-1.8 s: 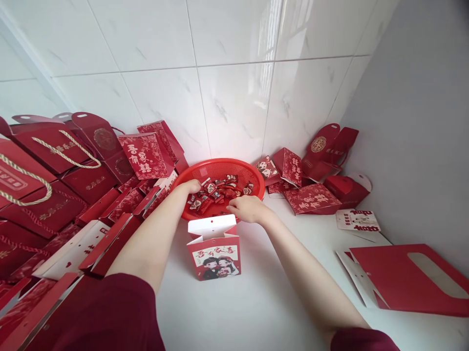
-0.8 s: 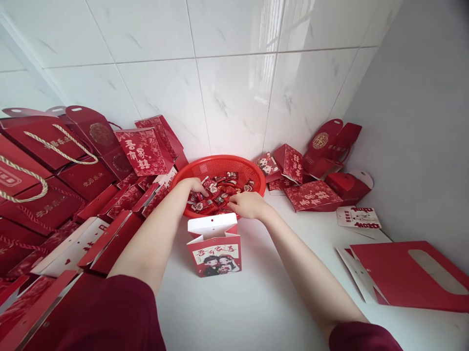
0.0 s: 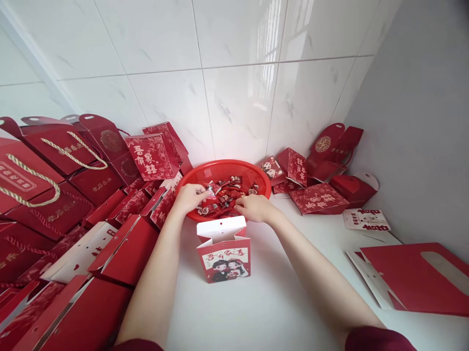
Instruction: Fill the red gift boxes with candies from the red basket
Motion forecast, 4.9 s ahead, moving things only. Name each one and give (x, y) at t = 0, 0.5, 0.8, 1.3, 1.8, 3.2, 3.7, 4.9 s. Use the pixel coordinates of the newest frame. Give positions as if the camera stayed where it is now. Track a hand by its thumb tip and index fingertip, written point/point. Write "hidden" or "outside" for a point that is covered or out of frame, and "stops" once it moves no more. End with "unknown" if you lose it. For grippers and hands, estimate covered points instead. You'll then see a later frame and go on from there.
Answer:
red gift box with cartoon wedding couple: (224, 255) (224, 255) (224, 255) (224, 255) (229, 264) hidden (238, 247) (258, 257)
small bunch of wrapped candies: (208, 190) (209, 193) (205, 193) (209, 218) hidden (243, 254) hidden hidden
handful of red wrapped candies: (239, 204) (239, 205) (235, 195) (256, 193) (256, 217) (317, 250) (242, 222) hidden
left hand: (212, 193)/(206, 199) (212, 200)/(212, 201) (216, 193)/(215, 194) (221, 223)/(229, 225) (219, 245)/(228, 248) unknown
right hand: (237, 206)/(241, 213) (237, 206)/(242, 215) (228, 203)/(227, 185) (248, 198)/(245, 190) (252, 227)/(242, 218) (311, 266)/(304, 232) (243, 237)/(233, 232) (258, 222)/(255, 234)

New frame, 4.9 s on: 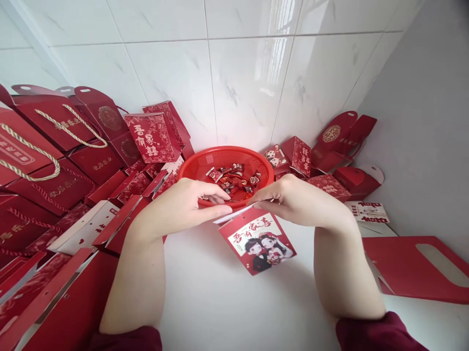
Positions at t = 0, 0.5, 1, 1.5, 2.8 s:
red gift box with cartoon wedding couple: (256, 240) (246, 247) (247, 252) (229, 240) (232, 234)
left hand: (231, 205)/(231, 199) (237, 251)/(239, 231) (233, 280)/(251, 242) (224, 212)/(238, 199) (225, 219)/(209, 221)
right hand: (259, 206)/(255, 217) (263, 222)/(267, 230) (265, 228)/(272, 238) (249, 206)/(255, 215) (251, 213)/(264, 216)

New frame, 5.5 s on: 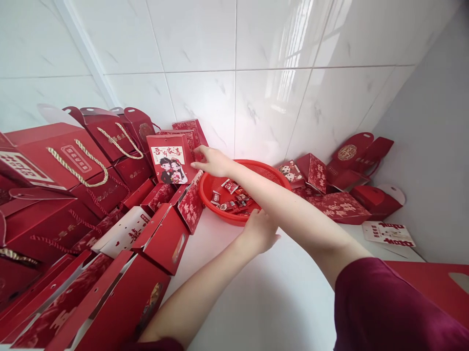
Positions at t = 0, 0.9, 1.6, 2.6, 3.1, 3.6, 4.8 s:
dark red ribbon: hidden hidden (285, 205) (297, 194) (267, 181) (283, 187) (274, 210)
white card with red lettering: (388, 233) (388, 233) (388, 233) (388, 233) (388, 233) (395, 225) (296, 196)
left hand: (280, 233)/(285, 217) (281, 226)/(285, 203) (250, 218)/(251, 217) (292, 210)/(286, 214) (261, 180)/(256, 169) (274, 199)/(269, 188) (271, 203)/(282, 203)
right hand: (192, 163)/(194, 153) (351, 195)/(346, 200) (279, 203)/(280, 203) (309, 178)/(303, 170) (315, 199)/(311, 196) (397, 211)/(404, 219) (309, 167)/(301, 168)

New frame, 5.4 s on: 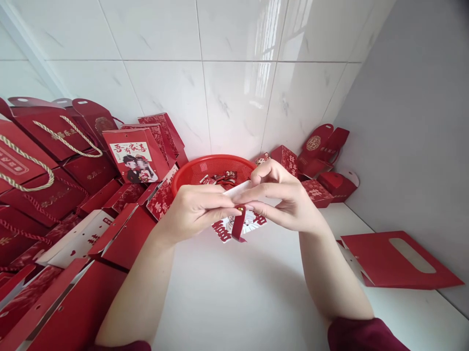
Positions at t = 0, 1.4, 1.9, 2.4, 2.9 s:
dark red ribbon: (239, 223) (238, 226) (236, 208) (238, 197) (231, 200)
white card with red lettering: (240, 213) (234, 205) (232, 193) (220, 193) (215, 194)
left hand: (239, 212)/(238, 217) (241, 217)/(232, 218) (238, 199)/(232, 201) (226, 193)/(233, 177) (222, 193)/(232, 188)
right hand: (248, 207)/(238, 204) (243, 210)/(234, 209) (242, 198)/(243, 193) (245, 187)/(245, 186) (238, 194)/(234, 194)

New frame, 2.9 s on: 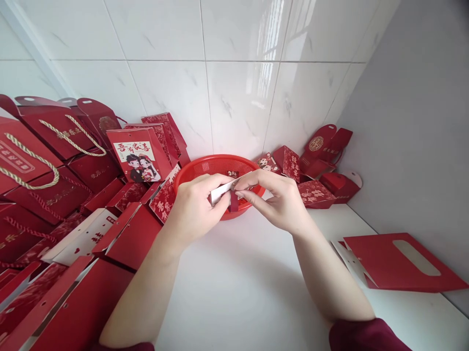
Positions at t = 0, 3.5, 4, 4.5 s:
right hand: (242, 193)/(238, 194) (332, 159)/(327, 162) (308, 185)/(307, 185) unknown

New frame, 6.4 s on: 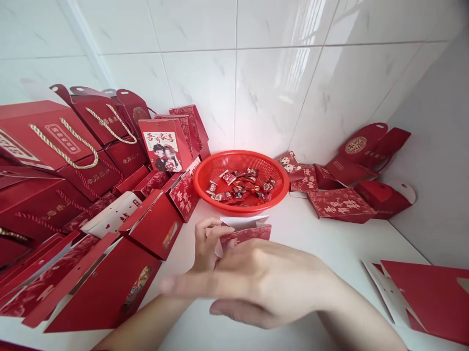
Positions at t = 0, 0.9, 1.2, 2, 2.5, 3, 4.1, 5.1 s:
red floral gift box: (245, 235) (244, 245) (243, 243) (241, 244) (245, 244) stops
handful of red wrapped candies: hidden hidden hidden hidden hidden (264, 192) (259, 187) (256, 224)
left hand: (228, 240)/(231, 232) (228, 236)/(231, 230) (226, 240)/(229, 236) (232, 252)/(233, 238) (222, 243)/(226, 252) (227, 239)/(234, 250) (228, 240)/(235, 248) (229, 240)/(240, 245)
right hand: (226, 283)/(186, 273) (248, 221)/(240, 226) (255, 222)/(251, 230) (267, 236)/(245, 224) (271, 222)/(275, 235) (268, 191)/(264, 195) (257, 197)/(256, 197) (255, 235)/(245, 227)

